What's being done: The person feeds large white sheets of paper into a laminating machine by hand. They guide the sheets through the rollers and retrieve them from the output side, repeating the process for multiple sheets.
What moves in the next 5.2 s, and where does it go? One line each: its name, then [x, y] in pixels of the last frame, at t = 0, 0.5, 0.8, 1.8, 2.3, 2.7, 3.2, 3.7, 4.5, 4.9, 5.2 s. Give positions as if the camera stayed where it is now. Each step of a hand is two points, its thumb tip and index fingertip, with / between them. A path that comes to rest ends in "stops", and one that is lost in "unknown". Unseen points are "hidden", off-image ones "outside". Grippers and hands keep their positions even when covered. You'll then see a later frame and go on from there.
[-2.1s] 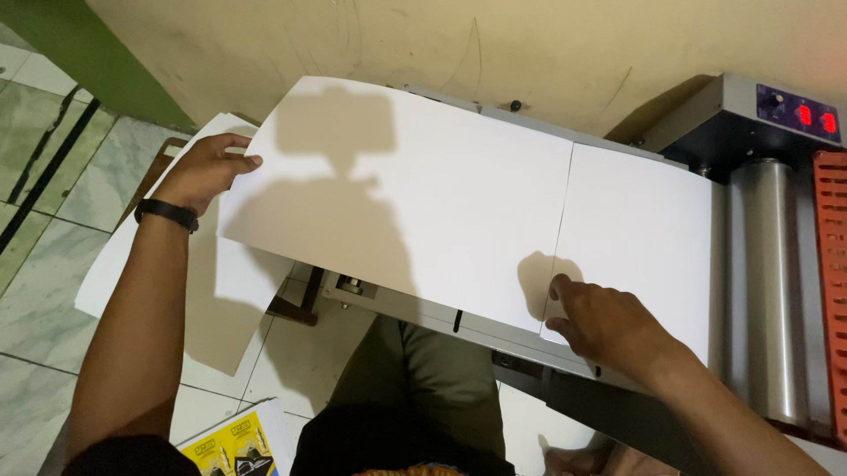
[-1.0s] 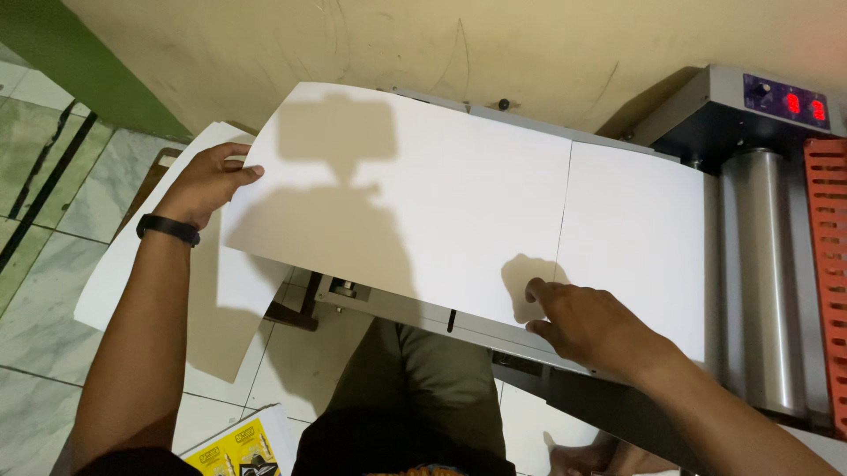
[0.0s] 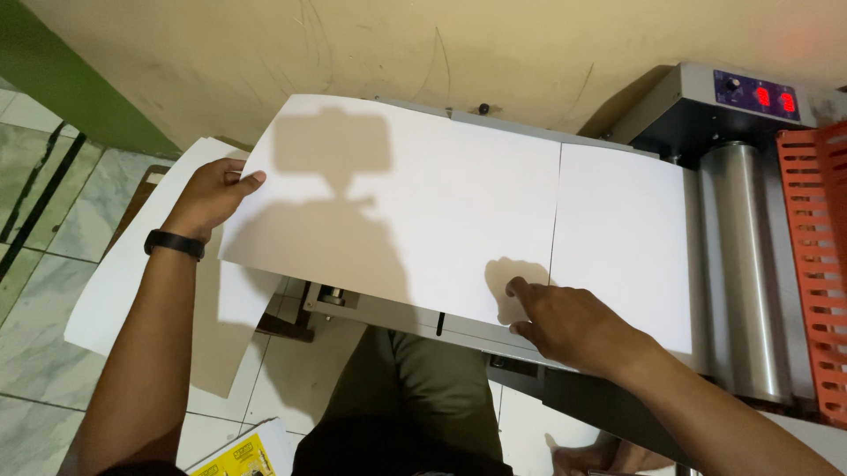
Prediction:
large white paper sheet: [396, 218] [399, 218] [401, 218] [408, 218] [413, 219] [416, 219] [420, 220] [424, 221] [407, 225] [412, 232] [459, 236]
left hand: [260, 183]/[249, 174] [265, 185]/[252, 176] [265, 185]/[252, 176] [270, 188]/[259, 178] [276, 190]/[261, 181] [278, 192]/[268, 182] [283, 194]/[273, 184] [289, 196]/[276, 185] [262, 220]/[261, 204] [262, 238]/[259, 219] [314, 231]/[311, 219]
right hand: [530, 335]/[520, 297] [528, 339]/[523, 316] [527, 339]/[522, 320] [554, 271]/[560, 265] [554, 273]/[559, 266] [552, 278]/[557, 271] [522, 318]/[528, 317] [526, 319]/[531, 318] [558, 271]/[574, 267] [563, 255]/[588, 229] [618, 263]/[633, 251]

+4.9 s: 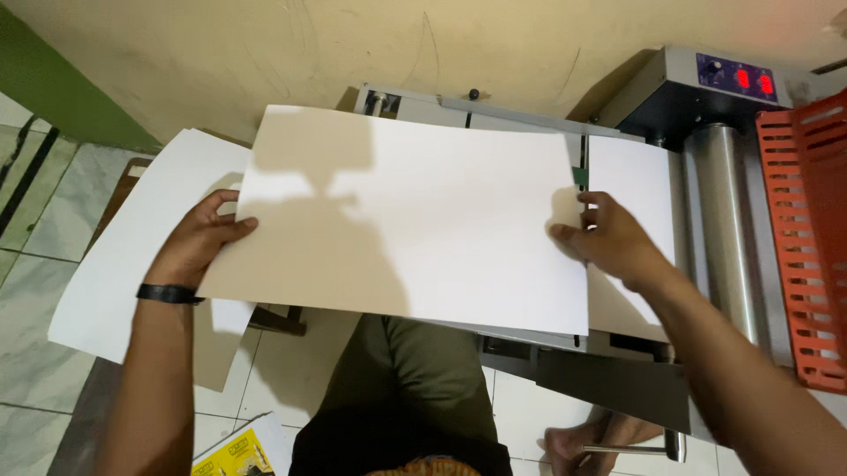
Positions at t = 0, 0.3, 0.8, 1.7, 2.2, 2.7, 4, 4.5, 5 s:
large white paper sheet: [406, 217] [454, 220] [480, 214] [482, 206] [490, 209] stops
left hand: [255, 227]/[250, 208] [308, 218]/[304, 207] [334, 207]/[332, 196] [335, 197]/[332, 181] [334, 198]/[331, 182] [337, 198]/[334, 183] [336, 199]/[334, 184] [337, 198]/[335, 181] [335, 200]/[317, 163]
right hand: [556, 234]/[580, 209] [608, 241]/[622, 230] [621, 237]/[644, 211] [618, 236]/[646, 203] [614, 245]/[636, 217] [625, 229]/[647, 215] [618, 233]/[638, 217] [616, 234]/[634, 219] [608, 242]/[627, 234]

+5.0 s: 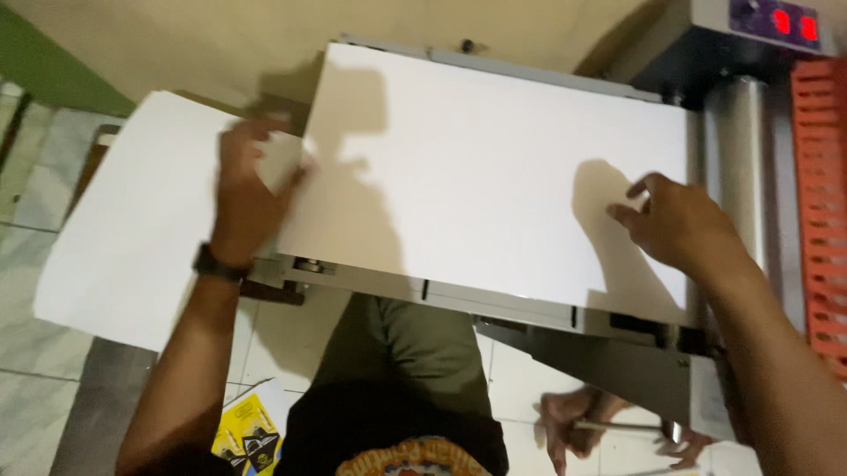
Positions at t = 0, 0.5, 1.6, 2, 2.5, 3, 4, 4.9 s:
large white paper sheet: [487, 178] [482, 178] [491, 177] [493, 177] [496, 175] [480, 196] stops
large white paper sheet: [159, 222] [159, 222] [159, 222] [159, 222] [159, 222] [159, 222] [182, 232] [24, 384]
left hand: [308, 173]/[284, 131] [369, 280]/[386, 277] [368, 271]/[381, 272] [362, 271]/[379, 275] [369, 277]/[376, 277] [135, 340]/[108, 348] [122, 362]/[131, 356] outside
right hand: [613, 218]/[635, 208] [616, 203]/[636, 191] [608, 210]/[628, 199] [609, 211]/[627, 200] [590, 249]/[604, 270] [468, 362]/[450, 327] [218, 321]/[246, 307] [118, 299]/[127, 290]

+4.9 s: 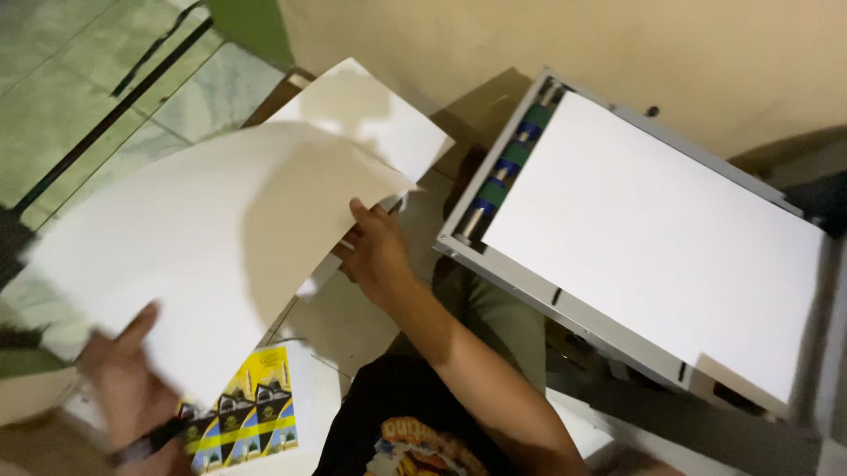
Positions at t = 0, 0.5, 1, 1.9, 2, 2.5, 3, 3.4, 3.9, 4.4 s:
large white paper sheet: [205, 251] [262, 233] [478, 206] [572, 228] [576, 225] [585, 226] [595, 228] [605, 234] stops
right hand: [355, 209]/[347, 206] [611, 148]/[482, 129] [840, 189]/[846, 148] [776, 297]/[782, 281] [780, 296]/[780, 278] [784, 291]/[789, 279] [777, 293]/[795, 281] [780, 292]/[796, 279] [776, 293]/[795, 278] [783, 291]/[803, 276]

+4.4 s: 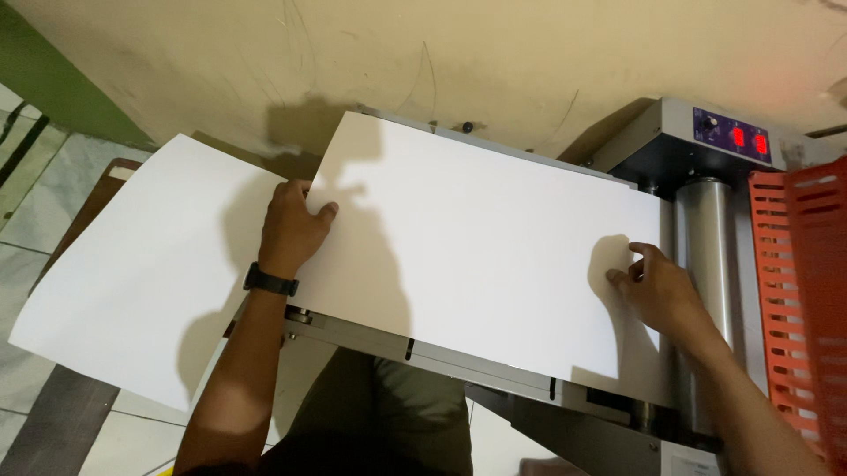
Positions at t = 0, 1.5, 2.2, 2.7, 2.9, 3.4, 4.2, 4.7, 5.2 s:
right hand: [613, 278]/[635, 254] [608, 290]/[637, 256] [598, 294]/[612, 263] stops

